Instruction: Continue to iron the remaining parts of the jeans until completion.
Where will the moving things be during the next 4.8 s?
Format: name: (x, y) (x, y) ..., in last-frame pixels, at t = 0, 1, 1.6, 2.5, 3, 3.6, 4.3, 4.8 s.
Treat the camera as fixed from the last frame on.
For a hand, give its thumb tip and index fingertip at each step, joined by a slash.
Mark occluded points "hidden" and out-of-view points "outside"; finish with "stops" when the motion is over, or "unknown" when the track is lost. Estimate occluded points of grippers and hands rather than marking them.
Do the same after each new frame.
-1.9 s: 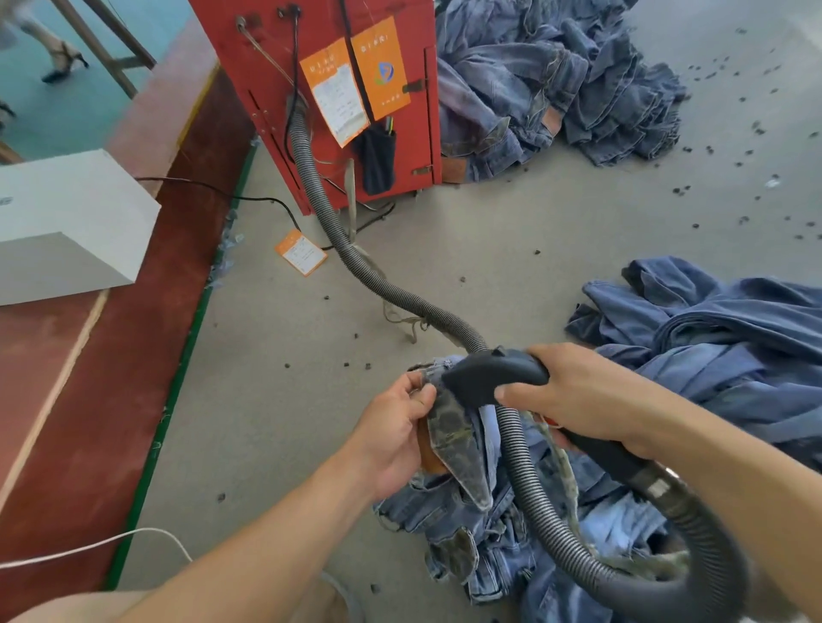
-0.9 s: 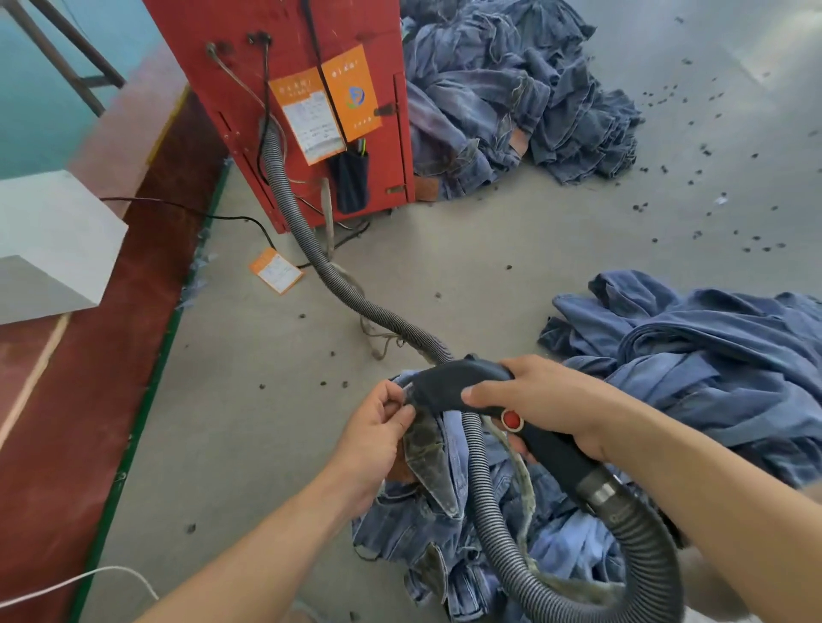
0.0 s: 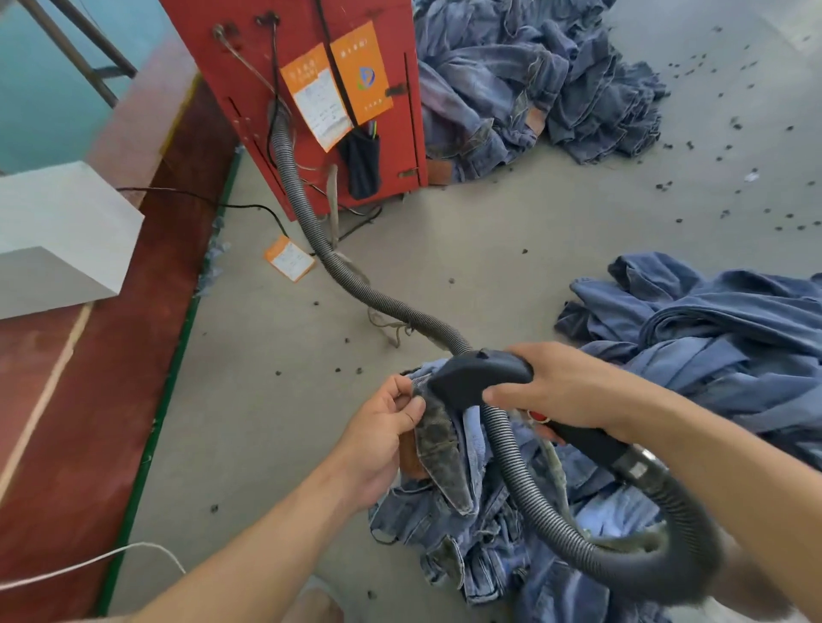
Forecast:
black handheld nozzle with ribbed hose: (503, 376) (513, 345) (489, 384) (503, 368) (499, 364) (469, 371) (473, 322) (491, 360)
blue jeans with leather patch: (446, 462) (425, 451) (432, 470) (433, 442) (430, 449) (429, 463) (428, 461) (428, 454)
left hand: (421, 402)/(423, 400) (391, 376)/(416, 416) (409, 438)/(427, 410) (379, 449)/(384, 394) (377, 460)/(386, 398) (395, 441)/(397, 406) (405, 439)/(413, 399) (396, 421)/(414, 390)
right hand: (484, 389)/(492, 386) (494, 360)/(509, 354) (480, 405)/(483, 390) (503, 371)/(493, 351) (503, 377)/(486, 355) (468, 392)/(444, 366) (461, 346)/(460, 310) (476, 380)/(488, 362)

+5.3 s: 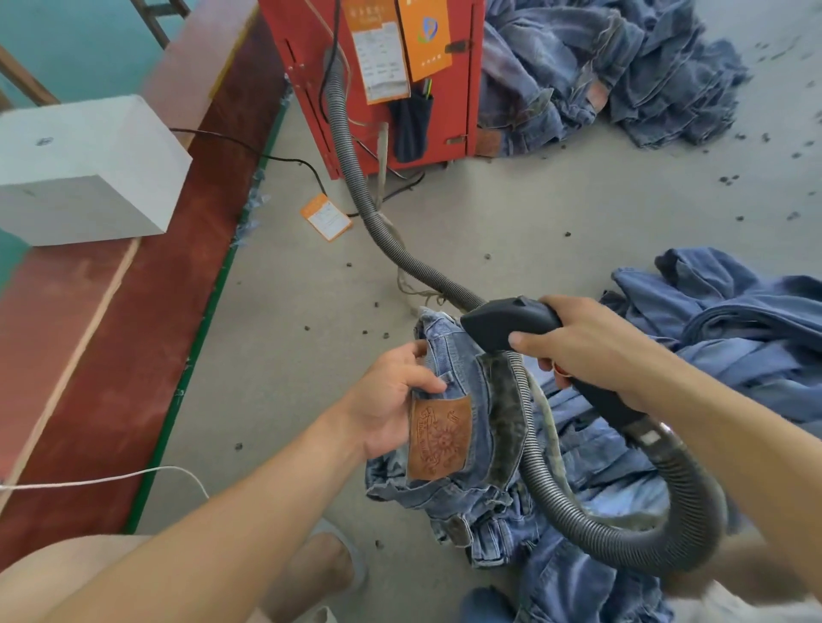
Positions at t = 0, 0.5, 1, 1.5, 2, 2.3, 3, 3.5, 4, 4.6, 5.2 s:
black handheld nozzle with ribbed hose: (529, 324) (543, 312) (527, 343) (557, 338) (545, 304) (538, 314) (501, 324) (509, 310) (521, 282) (516, 330) (510, 301)
blue jeans with leather patch: (462, 421) (462, 416) (449, 411) (464, 411) (450, 407) (448, 394) (463, 411) (462, 413) (468, 417) (468, 422) (460, 418)
left hand: (446, 388)/(461, 353) (447, 383)/(463, 353) (423, 363)/(447, 340) (429, 334)/(466, 345) (408, 370)/(397, 348) (420, 357)/(432, 328) (453, 389)/(457, 310) (450, 401)/(465, 314) (470, 377)/(469, 336) (456, 394)/(464, 332) (442, 407)/(452, 345)
right hand: (509, 334)/(518, 330) (526, 325)/(540, 320) (517, 356)/(522, 347) (547, 357)/(549, 342) (529, 322)/(541, 313) (523, 333)/(530, 320) (487, 342)/(495, 320) (492, 327)/(505, 316) (502, 300)/(516, 292) (508, 349)/(517, 336) (497, 316)/(506, 309)

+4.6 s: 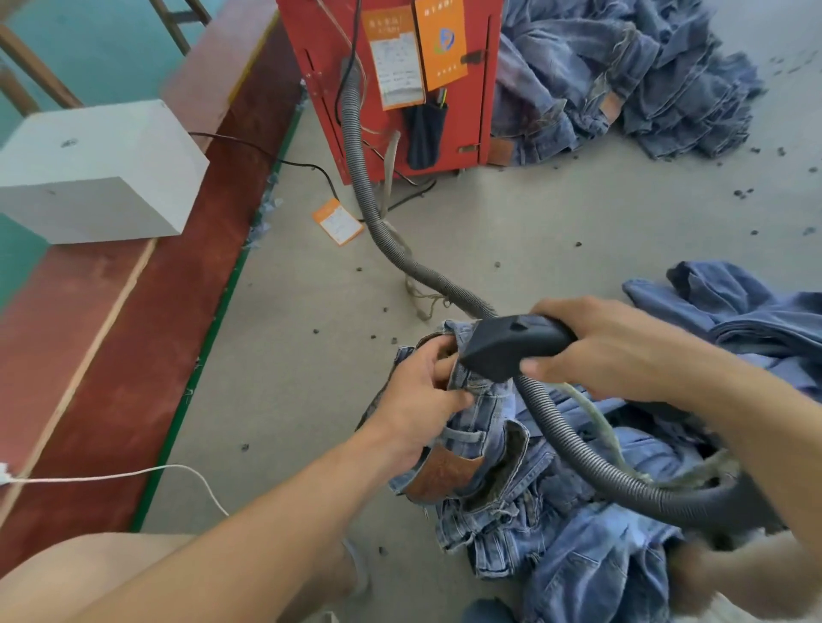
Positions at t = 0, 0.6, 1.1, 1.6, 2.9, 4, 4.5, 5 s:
black handheld nozzle with ribbed hose: (529, 340) (524, 311) (530, 308) (569, 301) (528, 369) (548, 346) (518, 361) (498, 346)
blue jeans with leather patch: (478, 430) (470, 426) (475, 433) (457, 415) (445, 418) (447, 398) (446, 405) (452, 405)
left hand: (466, 402)/(475, 340) (452, 415)/(463, 352) (461, 434)/(499, 359) (435, 368)/(453, 362) (408, 380)/(428, 375) (419, 397)/(432, 402) (401, 355)/(430, 375) (407, 347)/(435, 367)
right hand: (521, 359)/(530, 347) (510, 325)/(519, 319) (513, 322)/(524, 315) (558, 319)/(566, 308) (514, 358)/(522, 372) (557, 352)/(534, 330) (528, 359)/(499, 343) (504, 358)/(481, 332)

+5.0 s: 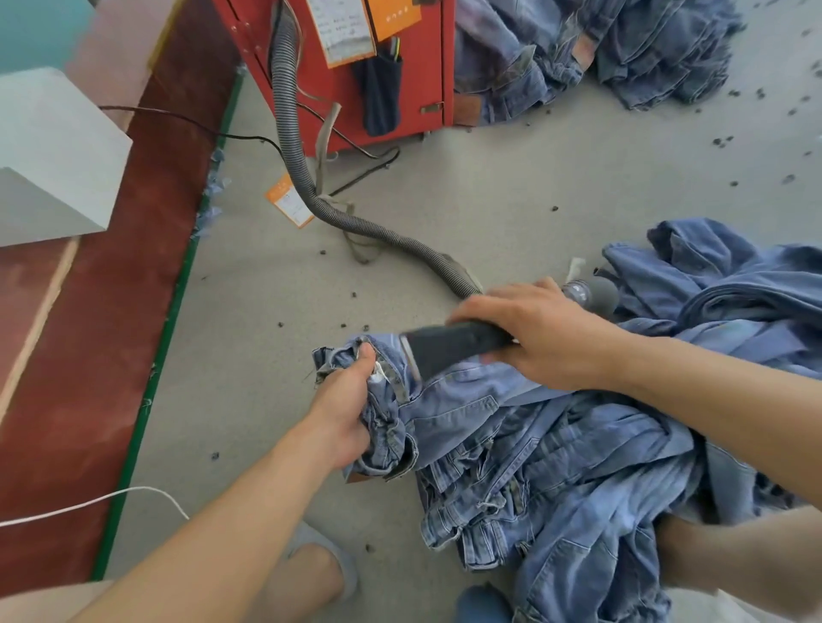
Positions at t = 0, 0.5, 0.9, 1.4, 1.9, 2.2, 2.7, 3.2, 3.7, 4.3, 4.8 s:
black handheld nozzle with ribbed hose: (471, 342) (508, 294) (440, 332) (504, 271) (473, 279) (490, 290) (471, 294) (542, 233) (530, 274) (488, 295) (504, 278)
blue jeans with leather patch: (426, 405) (438, 398) (439, 420) (437, 392) (442, 383) (437, 383) (449, 383) (447, 379) (447, 384) (461, 382) (463, 389)
left hand: (372, 345)/(406, 363) (391, 382)/(412, 361) (409, 439)/(447, 367) (400, 373)/(407, 338) (414, 347)/(415, 351) (406, 341)/(412, 314) (413, 335)/(411, 364) (410, 363)/(423, 326) (422, 341)/(395, 320) (450, 342)/(429, 333) (447, 373)/(433, 352)
right hand: (478, 354)/(451, 327) (512, 319)/(487, 288) (449, 359)/(416, 324) (498, 302)/(489, 257) (467, 306)/(471, 279) (483, 313)/(499, 296) (460, 309)/(480, 295) (527, 252)/(540, 240) (518, 295)/(535, 285) (480, 315)/(503, 298) (491, 289)/(506, 292)

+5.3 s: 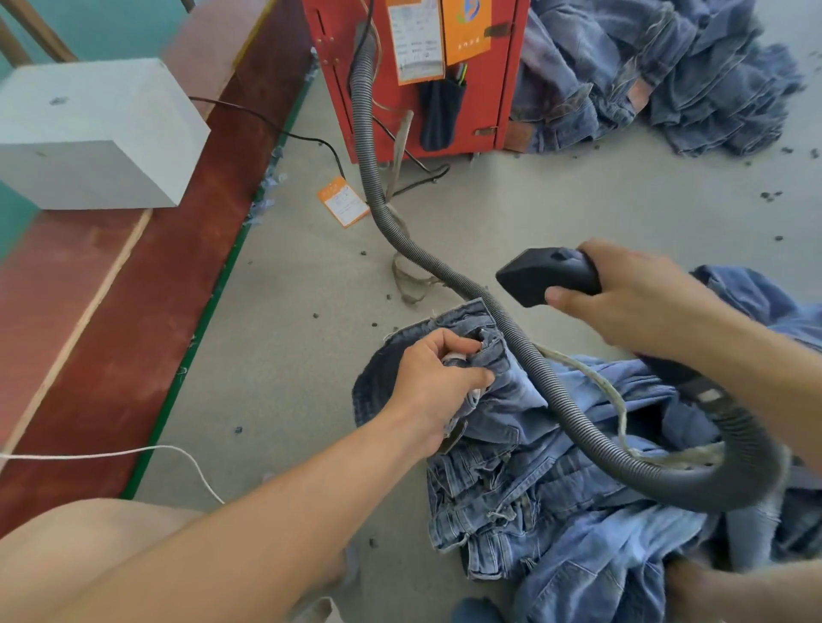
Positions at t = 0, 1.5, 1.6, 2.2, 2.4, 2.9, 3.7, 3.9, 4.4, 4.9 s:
black handheld nozzle with ribbed hose: (561, 274) (577, 290) (554, 324) (586, 280) (560, 312) (540, 316) (543, 342) (527, 324) (538, 349) (524, 340)
blue jeans with leather patch: (498, 388) (497, 392) (498, 403) (479, 396) (484, 392) (493, 398) stops
left hand: (493, 378)/(478, 352) (509, 355)/(490, 368) (510, 359)/(496, 368) (454, 359)/(467, 334) (449, 377)/(483, 330) (458, 390)/(492, 338) (462, 375)/(490, 319) (462, 373)/(489, 316) (456, 369)/(479, 318) (460, 383)/(491, 325)
right hand: (545, 290)/(570, 283) (564, 316)/(581, 299) (542, 344)/(558, 326) (572, 302)/(597, 291) (548, 329)/(568, 318) (529, 330)/(543, 320) (535, 359)/(550, 340) (515, 337)/(533, 324) (530, 368)/(542, 348) (516, 356)/(526, 335)

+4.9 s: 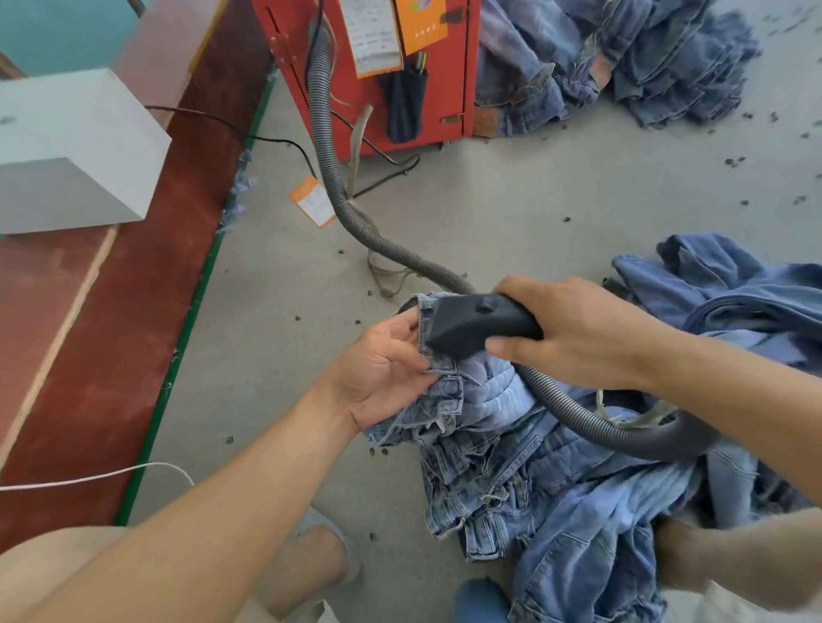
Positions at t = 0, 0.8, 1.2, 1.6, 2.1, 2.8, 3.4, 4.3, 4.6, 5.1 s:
black handheld nozzle with ribbed hose: (495, 324) (534, 290) (541, 263) (513, 281) (537, 289) (528, 269) (522, 306) (538, 321) (549, 271) (559, 264)
blue jeans with leather patch: (467, 388) (475, 386) (480, 389) (469, 403) (460, 395) (460, 389) (471, 400) (461, 402) (468, 403) (478, 408)
left hand: (437, 371)/(464, 311) (396, 289)/(471, 317) (400, 292)/(476, 322) (444, 327)/(474, 352) (438, 330)/(459, 339) (435, 355)/(454, 319) (448, 370)/(471, 333) (435, 384)/(464, 352) (445, 406)/(482, 366) (447, 425)/(469, 421)
right hand: (487, 340)/(496, 319) (526, 313)/(533, 289) (531, 287)/(537, 261) (509, 314)/(510, 282) (530, 309)/(536, 290) (520, 290)/(525, 269) (517, 326)/(516, 299) (530, 334)/(534, 321) (527, 277)/(535, 281) (538, 268)/(547, 274)

